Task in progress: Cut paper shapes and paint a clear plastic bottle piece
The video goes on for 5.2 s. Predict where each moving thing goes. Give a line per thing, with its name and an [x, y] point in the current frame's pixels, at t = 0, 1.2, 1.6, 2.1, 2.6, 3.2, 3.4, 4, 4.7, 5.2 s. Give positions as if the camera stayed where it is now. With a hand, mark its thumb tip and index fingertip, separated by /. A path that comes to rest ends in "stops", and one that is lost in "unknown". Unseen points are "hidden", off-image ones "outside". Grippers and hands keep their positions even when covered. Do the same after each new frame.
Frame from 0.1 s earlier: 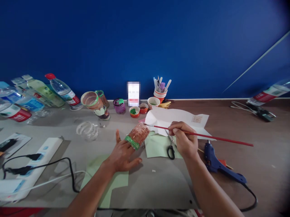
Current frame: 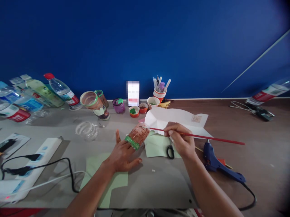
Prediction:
clear plastic bottle piece painted brown with a green rim: [138, 135] [132, 129] [127, 126] [127, 126] [128, 127] stops
long red paintbrush: [194, 136] [189, 133] [187, 134] [185, 136] [187, 137] [188, 135] [187, 134] [189, 135] stops
left hand: [141, 159]/[145, 141] [123, 144]/[131, 131] [108, 130]/[123, 126] [106, 128]/[124, 124] [107, 127]/[125, 124] [107, 127]/[126, 124] [107, 127]/[126, 124] [109, 128]/[125, 124] [112, 129]/[127, 124] [105, 127]/[127, 123]

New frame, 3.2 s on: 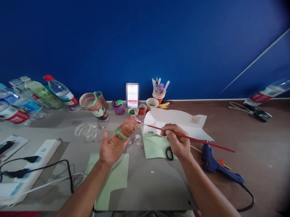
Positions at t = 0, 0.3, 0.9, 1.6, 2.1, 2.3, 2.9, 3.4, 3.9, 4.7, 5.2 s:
clear plastic bottle piece painted brown with a green rim: [128, 128] [128, 128] [128, 129] [130, 130] [128, 129] [128, 129] [127, 127] [127, 128] [127, 129] [126, 128] [121, 125]
long red paintbrush: [186, 137] [185, 135] [187, 137] [187, 138] [188, 138] [185, 138] [181, 140] [184, 140] [181, 141] [182, 139] [186, 138]
left hand: [106, 129]/[125, 125] [106, 128]/[125, 125] [108, 130]/[124, 126] [111, 131]/[126, 126] [104, 129]/[126, 125] [103, 129]/[127, 124] [102, 130]/[123, 126] [102, 129]/[123, 126] [103, 129]/[124, 126] [102, 128]/[123, 125] [99, 128]/[118, 121]
right hand: [166, 130]/[161, 132] [167, 130]/[161, 132] [167, 130]/[162, 131] [166, 131]/[160, 133] [165, 132]/[159, 133] [164, 133]/[159, 134] [161, 134]/[156, 135] [163, 132]/[157, 134] [161, 133]/[156, 135] [162, 133]/[157, 134] [165, 131]/[160, 132]

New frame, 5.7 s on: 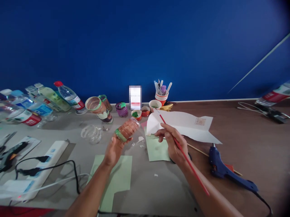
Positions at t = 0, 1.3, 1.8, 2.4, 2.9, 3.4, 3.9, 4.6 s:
clear plastic bottle piece painted brown with a green rim: [128, 129] [122, 129] [125, 132] [123, 137] [118, 138] [118, 138] [123, 130] [112, 128]
long red paintbrush: [180, 149] [166, 145] [164, 149] [134, 139] [121, 138] [119, 137] [129, 129] [115, 117]
left hand: [115, 134]/[124, 129] [124, 142]/[123, 142] [132, 147]/[127, 143] [135, 150]/[131, 135] [136, 149]/[133, 139] [135, 147]/[133, 137] [120, 153]/[122, 137] [95, 151]/[91, 132]
right hand: [167, 133]/[161, 126] [157, 138]/[152, 132] [152, 138]/[147, 135] [125, 132]/[120, 129] [118, 133]/[115, 133] [117, 133]/[116, 134] [125, 124]/[121, 121] [113, 119]/[112, 115]

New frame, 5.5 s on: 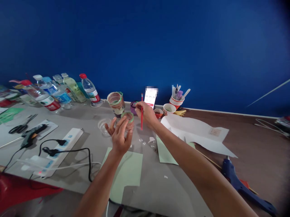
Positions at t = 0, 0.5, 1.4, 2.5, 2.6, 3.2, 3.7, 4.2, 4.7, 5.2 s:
clear plastic bottle piece painted brown with a green rim: [128, 121] [128, 121] [128, 124] [143, 133] [144, 134] [150, 133] [151, 134] [149, 134] [141, 126] [138, 124]
long red paintbrush: [142, 112] [186, 135] [205, 150] [164, 149] [163, 149] [169, 146] [171, 146] [172, 145] [205, 147] [202, 115]
left hand: [130, 129]/[129, 120] [129, 128]/[129, 119] [127, 127]/[129, 126] [130, 126]/[129, 128] [132, 127]/[131, 129] [135, 128]/[137, 130] [135, 127]/[140, 130] [126, 124]/[142, 127] [118, 123]/[133, 123] [116, 123]/[129, 122]
right hand: [137, 109]/[134, 106] [169, 122]/[166, 119] [185, 132]/[180, 128] [152, 149]/[158, 129] [151, 149]/[158, 129] [160, 143]/[162, 129] [161, 145]/[163, 129] [163, 144]/[163, 127] [194, 130]/[185, 121] [195, 104]/[182, 110]

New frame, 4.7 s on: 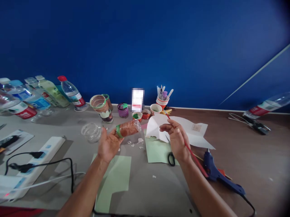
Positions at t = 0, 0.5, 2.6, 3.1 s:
long red paintbrush: [185, 143] [183, 114] [177, 94] [172, 96]
right hand: [175, 128]/[168, 121] [176, 104]/[167, 110] [168, 95]/[167, 99] [165, 98]/[165, 102]

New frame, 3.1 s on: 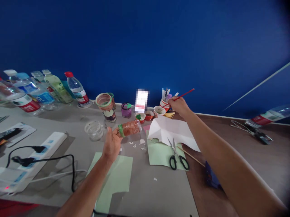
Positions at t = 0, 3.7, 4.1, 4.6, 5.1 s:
long red paintbrush: [178, 99] [174, 99] [172, 98] [177, 97] [186, 97]
right hand: [170, 101]/[170, 105] [167, 104]/[167, 106] [163, 105]/[164, 107] [168, 100]/[168, 103] unknown

